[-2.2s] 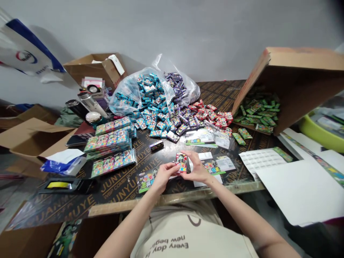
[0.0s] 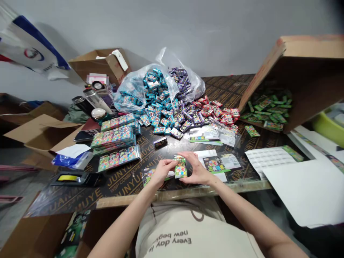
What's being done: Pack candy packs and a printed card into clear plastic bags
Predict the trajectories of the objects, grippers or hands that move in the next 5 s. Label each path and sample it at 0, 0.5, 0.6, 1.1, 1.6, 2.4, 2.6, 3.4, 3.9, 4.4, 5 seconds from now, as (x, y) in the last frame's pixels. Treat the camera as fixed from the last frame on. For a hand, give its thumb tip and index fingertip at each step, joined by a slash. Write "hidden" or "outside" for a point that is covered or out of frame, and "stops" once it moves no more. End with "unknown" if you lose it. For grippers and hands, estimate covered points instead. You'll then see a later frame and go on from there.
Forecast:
clear bag with printed card: (156, 175) (163, 170) (164, 170) (167, 169) (169, 161) (182, 168) (183, 169) (188, 168) (188, 168) (186, 169) (183, 170)
green candy pack: (181, 168) (184, 170) (184, 168) (185, 165) (177, 149) hidden hidden hidden hidden hidden hidden
left hand: (177, 161)/(179, 167) (169, 180)/(168, 153) (167, 181)/(168, 154) (169, 180)/(168, 151) (174, 169)/(162, 144) (175, 153)/(175, 151) (178, 153)/(176, 152) (180, 154)/(186, 152) (183, 153)/(186, 153) (181, 154)/(184, 154) (182, 155)/(180, 156)
right hand: (183, 180)/(179, 155) (187, 182)/(182, 157) (188, 181)/(182, 155) (188, 179)/(181, 148) (184, 162)/(188, 138) (187, 149)/(186, 146) (189, 150)/(186, 149) (208, 147)/(205, 143) (211, 150)/(209, 151) (210, 142)/(210, 143) (183, 151)/(179, 142)

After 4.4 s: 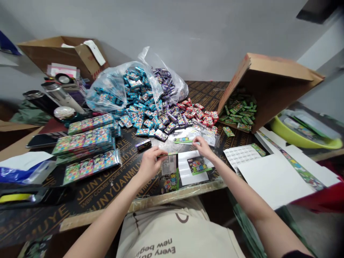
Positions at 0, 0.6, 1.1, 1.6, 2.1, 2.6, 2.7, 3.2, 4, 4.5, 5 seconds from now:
clear bag with printed card: (170, 173) (168, 173) (161, 169) (155, 166) (159, 158) (160, 175) (159, 176) (157, 177) (157, 176) (88, 168) (93, 165)
white sticker backing sheet: (191, 168) (191, 168) (191, 168) (191, 168) (191, 168) (191, 168) (191, 168) (191, 168) (191, 168) (191, 168) (178, 149)
left hand: (166, 156)/(168, 156) (166, 158)/(164, 160) (156, 158)/(156, 151) (156, 186)/(168, 165) (158, 155)/(156, 149) (160, 162)/(162, 159) (160, 162)/(163, 159) (155, 162)/(155, 162) (159, 164)/(154, 153) (105, 169)/(107, 157) (151, 162)/(155, 161)
right hand: (193, 143)/(193, 144) (167, 154)/(163, 145) (186, 140)/(185, 135) (197, 151)/(196, 153) (194, 147)/(198, 137) (169, 158)/(167, 149) (171, 158)/(167, 149) (155, 155)/(160, 155) (156, 152)/(158, 148) (187, 158)/(189, 148) (185, 149)/(183, 147)

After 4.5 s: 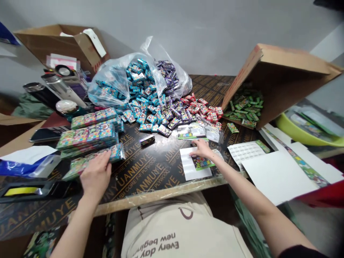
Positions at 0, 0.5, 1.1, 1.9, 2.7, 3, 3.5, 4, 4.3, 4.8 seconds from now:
white sticker backing sheet: (195, 163) (182, 145) (167, 153) (167, 159) (174, 171) (163, 161) (193, 165) stops
spare clear bag with printed card: (207, 160) (207, 160) (207, 160) (207, 160) (207, 160) (208, 161) (210, 153) (200, 163) (203, 166) (203, 166)
left hand: (109, 164)/(110, 152) (156, 158)/(160, 156) (160, 158)/(151, 148) (171, 166)/(167, 149) (166, 162)/(164, 162) (151, 158)/(149, 161) (184, 152)/(181, 154) (178, 156)/(179, 154) stops
right hand: (190, 154)/(192, 144) (189, 145)/(188, 143) (179, 160)/(180, 146) (178, 163)/(171, 158) (184, 153)/(183, 152) (203, 161)/(206, 152) (209, 143)/(209, 141) (192, 156)/(191, 147) (184, 154)/(183, 153) (186, 154)/(186, 151)

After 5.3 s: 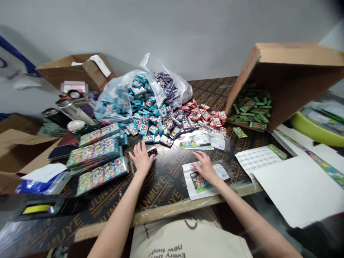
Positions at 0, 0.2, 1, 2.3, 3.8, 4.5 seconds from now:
second clear bag with printed card: (195, 143) (195, 143) (191, 149) (147, 203) (157, 188) (155, 196)
left hand: (155, 154)/(149, 144) (152, 160)/(151, 157) unknown
right hand: (193, 163)/(192, 153) (179, 159)/(179, 148) (195, 157)/(192, 147) (162, 180)/(159, 165) (172, 161)/(164, 163) (168, 169)/(166, 170)

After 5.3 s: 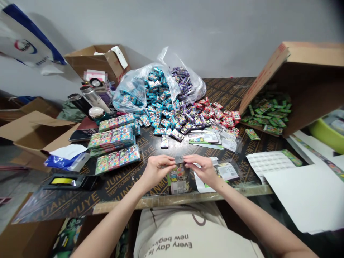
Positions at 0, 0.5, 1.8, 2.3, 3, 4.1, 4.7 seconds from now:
second clear bag with printed card: (178, 177) (150, 173) (160, 169) (161, 169) (159, 172) (160, 171) (165, 171)
purple candy pack: hidden hidden (177, 135) (177, 135) (174, 136) (182, 167) hidden
left hand: (176, 166)/(177, 167) (130, 167)/(127, 163) (167, 179)/(166, 156) (167, 180)/(164, 154) (168, 181)/(167, 159) (169, 180)/(167, 155) (170, 178)/(170, 156)
right hand: (188, 166)/(184, 161) (161, 137)/(160, 127) (184, 174)/(181, 155) (186, 177)/(178, 158) (176, 140)/(177, 133) (184, 178)/(179, 157) (204, 123)/(205, 115)

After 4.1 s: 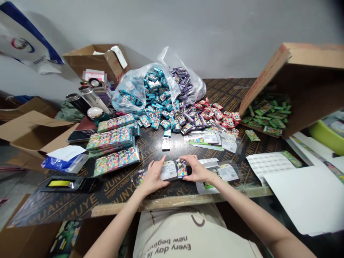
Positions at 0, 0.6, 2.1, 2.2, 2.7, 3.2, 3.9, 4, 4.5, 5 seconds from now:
second clear bag with printed card: (160, 173) (165, 172) (161, 176) (161, 176) (169, 169) (169, 169) (168, 172) (168, 172) (167, 171) (171, 166)
green candy pack: (252, 135) (252, 135) (252, 135) (252, 135) (252, 135) (256, 134) (195, 166) (190, 169) (188, 161) (175, 149)
left hand: (169, 182)/(167, 157) (170, 179)/(170, 158) (179, 162)/(180, 162) (177, 171)/(175, 158) (169, 179)/(168, 155) (170, 175)/(173, 156) (191, 170)/(190, 165) (191, 171)/(191, 174) (174, 180)/(171, 155) (174, 168)/(164, 149)
right hand: (184, 179)/(179, 159) (204, 123)/(206, 115) (185, 171)/(182, 150) (186, 169)/(184, 151) (186, 179)/(183, 154) (237, 133)/(247, 127) (210, 168)/(200, 150) (203, 172)/(192, 153) (192, 170)/(187, 153) (185, 153)/(192, 137)

